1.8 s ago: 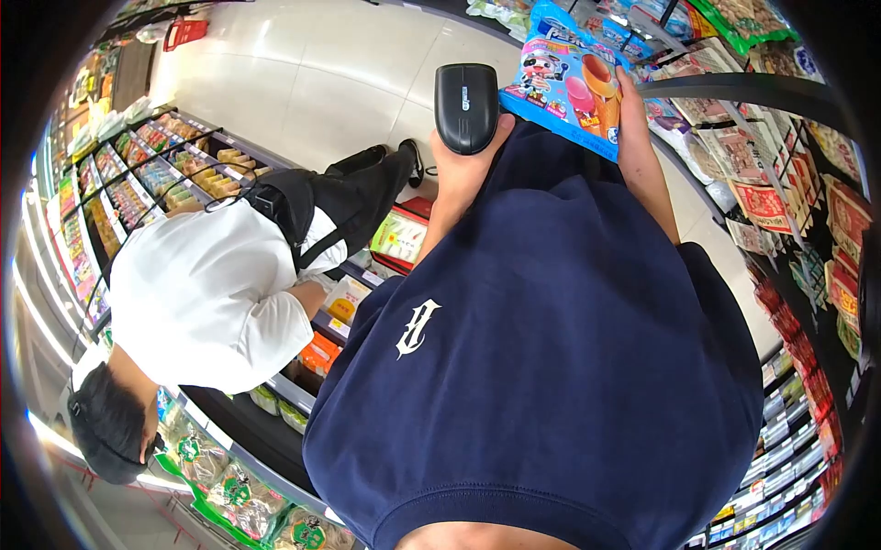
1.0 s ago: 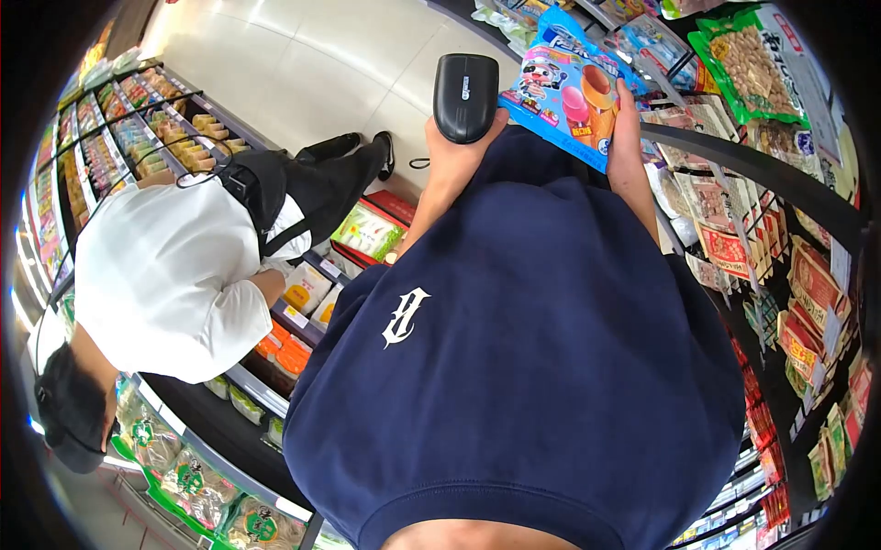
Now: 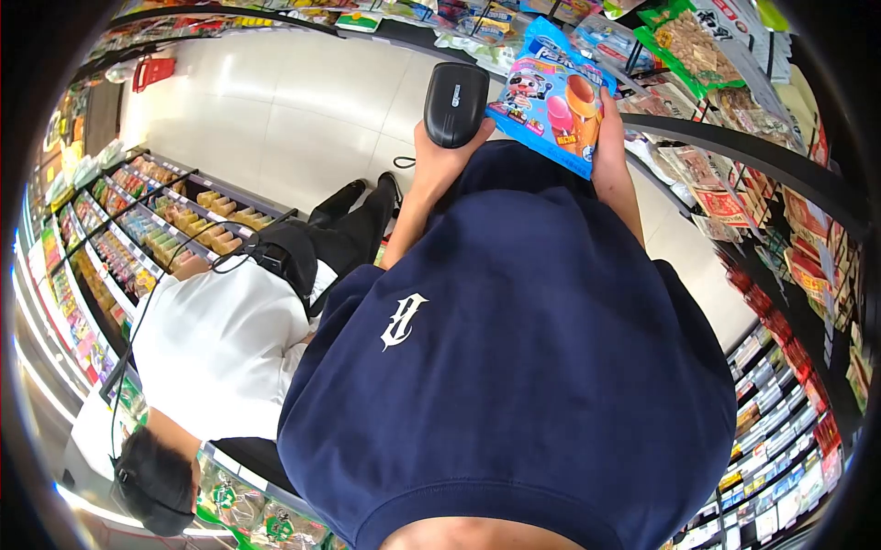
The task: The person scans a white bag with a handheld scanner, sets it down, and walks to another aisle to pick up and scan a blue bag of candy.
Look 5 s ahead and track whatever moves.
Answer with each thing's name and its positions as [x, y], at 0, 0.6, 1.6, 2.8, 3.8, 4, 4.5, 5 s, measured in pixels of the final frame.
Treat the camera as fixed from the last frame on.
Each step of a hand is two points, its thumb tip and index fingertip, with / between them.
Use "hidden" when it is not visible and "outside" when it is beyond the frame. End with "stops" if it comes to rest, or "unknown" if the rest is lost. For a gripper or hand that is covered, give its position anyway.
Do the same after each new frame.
black handheld barcode scanner: [456, 103] [404, 110] [293, 70] [353, 136] [409, 228] [427, 234] [485, 250] [576, 295]
blue Alpenliebe candy bag: [552, 99] [522, 96] [424, 33] [446, 99] [498, 197] [529, 226] [604, 297] [666, 343]
left hand: [492, 125]/[477, 115] [439, 127]/[426, 112] [312, 76]/[307, 64] [383, 142]/[374, 137] [439, 246]/[431, 242] [455, 254]/[447, 250] [510, 282]/[507, 266] [587, 325]/[585, 309]
right hand: [602, 89]/[569, 88] [569, 74]/[542, 78] outside/[432, 12] [481, 57]/[457, 76] [556, 183]/[528, 172] [597, 225]/[565, 203] [647, 323]/[629, 287] [696, 368]/[681, 333]

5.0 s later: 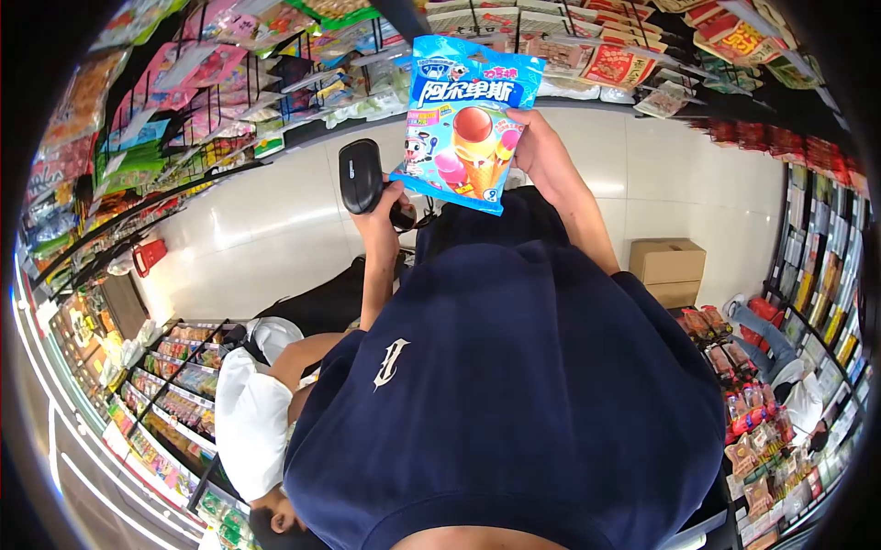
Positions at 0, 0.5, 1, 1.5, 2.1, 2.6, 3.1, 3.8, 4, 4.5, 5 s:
black handheld barcode scanner: [359, 175] [446, 169] [463, 164] [506, 168] [522, 161] [551, 143] [588, 140] [596, 157] [587, 152] [582, 151] [565, 151]
blue Alpenliebe candy bag: [465, 125] [551, 108] [680, 161] [688, 185] [692, 218] [710, 246] [710, 277] [697, 295] [695, 289] [689, 288] [680, 276]
left hand: [399, 186]/[388, 178] [492, 175]/[476, 167] [510, 173]/[490, 164] [540, 181]/[524, 171] [553, 183]/[541, 173] [572, 173]/[562, 159] [594, 174]/[586, 159] [596, 188]/[590, 176] [587, 184]/[583, 169] [583, 182]/[572, 171] [563, 177]/[556, 169]
right hand: [515, 106]/[486, 108] [599, 82]/[569, 79] [670, 131]/[658, 142] [675, 166]/[661, 170] [685, 189]/[669, 194] [714, 213]/[701, 210] [722, 248]/[715, 242] [711, 275]/[704, 264] [710, 269]/[702, 258] [703, 270]/[694, 256] [689, 255]/[679, 253]

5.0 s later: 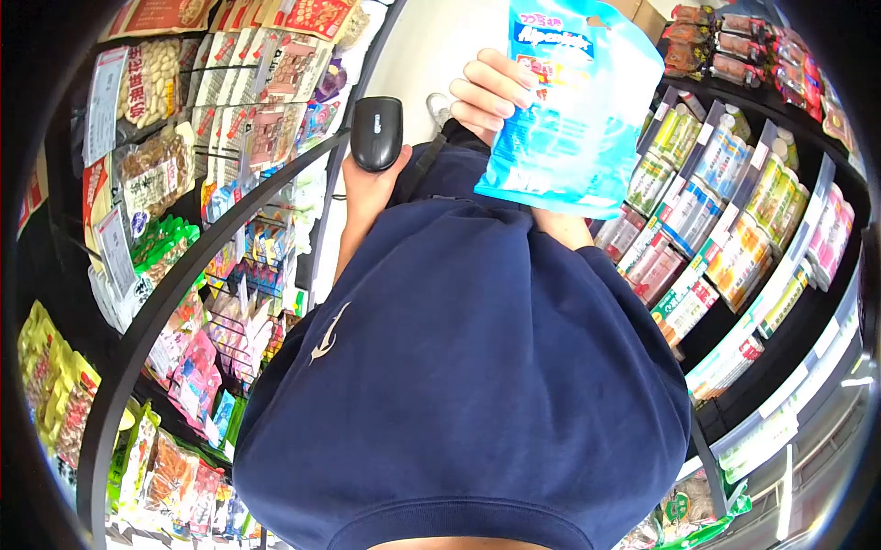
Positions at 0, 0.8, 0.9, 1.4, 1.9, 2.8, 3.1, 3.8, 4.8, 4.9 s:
black handheld barcode scanner: [376, 132] [348, 153] [340, 160] [319, 211] [308, 240] [352, 284] [356, 301] [378, 350] [417, 357] [419, 359]
blue Alpenliebe candy bag: [570, 110] [514, 76] [494, 72] [359, 118] [259, 170] [255, 267] [261, 344] [302, 419] [334, 439] [335, 439]
left hand: [403, 148]/[394, 147] [380, 165]/[365, 160] [372, 170]/[358, 165] [345, 213]/[332, 211] [333, 234]/[318, 235] [369, 285]/[360, 284] [371, 299]/[364, 300] [390, 348]/[381, 347] [426, 352]/[419, 355] [428, 354]/[422, 357]
right hand: [547, 76]/[535, 88] [471, 44]/[489, 63] [445, 42]/[469, 61] [302, 113]/[346, 109] [225, 183]/[258, 171] [244, 284]/[260, 272] [258, 355]/[266, 344] [303, 424]/[304, 413] [341, 444]/[337, 434] [343, 444]/[338, 435]

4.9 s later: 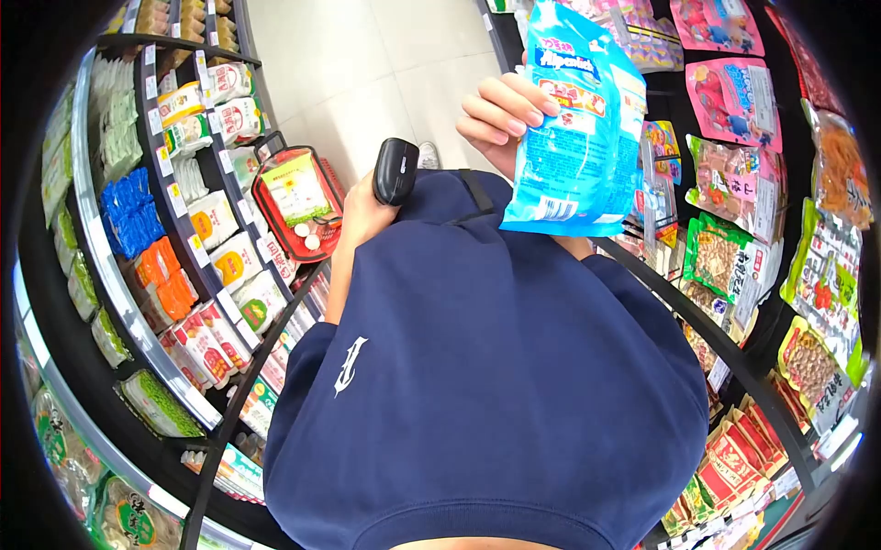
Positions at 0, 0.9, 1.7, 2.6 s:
black handheld barcode scanner: [395, 170] [407, 164] [397, 166] [441, 154]
blue Alpenliebe candy bag: [575, 124] [596, 134] [577, 113] [645, 175]
left hand: [396, 195]/[392, 174] [406, 187]/[404, 171] [399, 188]/[395, 171] [437, 176]/[439, 158]
right hand: [547, 100]/[561, 122] [570, 109]/[570, 124] [546, 78]/[556, 108] [628, 147]/[622, 159]

